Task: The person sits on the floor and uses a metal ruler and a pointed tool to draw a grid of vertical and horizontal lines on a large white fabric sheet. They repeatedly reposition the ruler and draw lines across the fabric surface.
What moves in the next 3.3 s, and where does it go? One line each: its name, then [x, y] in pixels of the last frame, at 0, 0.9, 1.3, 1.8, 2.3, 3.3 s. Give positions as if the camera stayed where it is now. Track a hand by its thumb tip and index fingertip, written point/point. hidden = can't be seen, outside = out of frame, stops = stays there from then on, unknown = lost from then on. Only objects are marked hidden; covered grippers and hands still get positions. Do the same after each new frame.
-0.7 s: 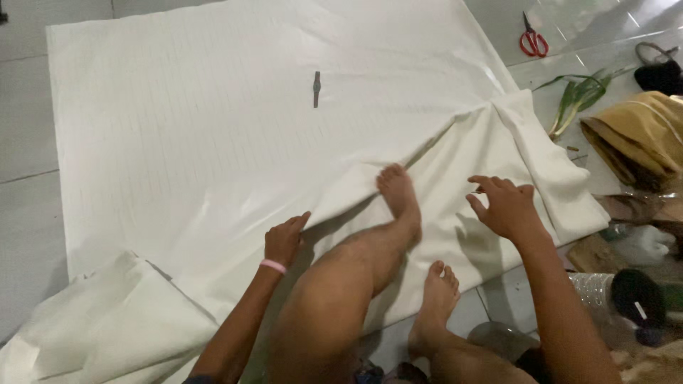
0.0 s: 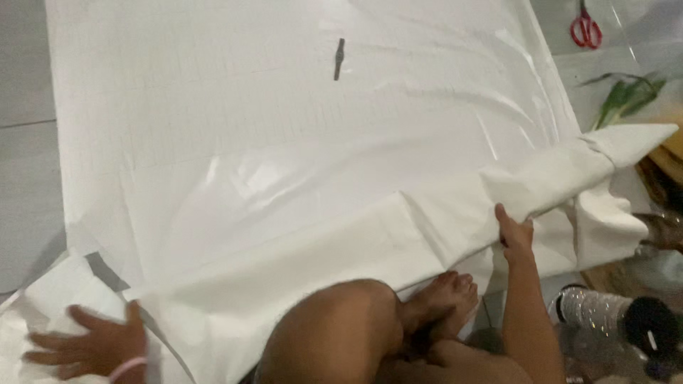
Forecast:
large white fabric sheet: [315, 176] [322, 166] [303, 151] stops
small dark strap-shaped template: [339, 59] [339, 59] [339, 59] [234, 47] [209, 53] hidden
left hand: [143, 305]/[76, 323] [166, 259]/[133, 247] [150, 193]/[111, 198] [162, 215]/[123, 217] [158, 210]/[120, 213] [118, 81]/[96, 86]
right hand: [498, 199]/[507, 209] [500, 253]/[512, 227] [405, 131]/[416, 123] [250, 59]/[239, 52] [226, 53]/[225, 38] outside

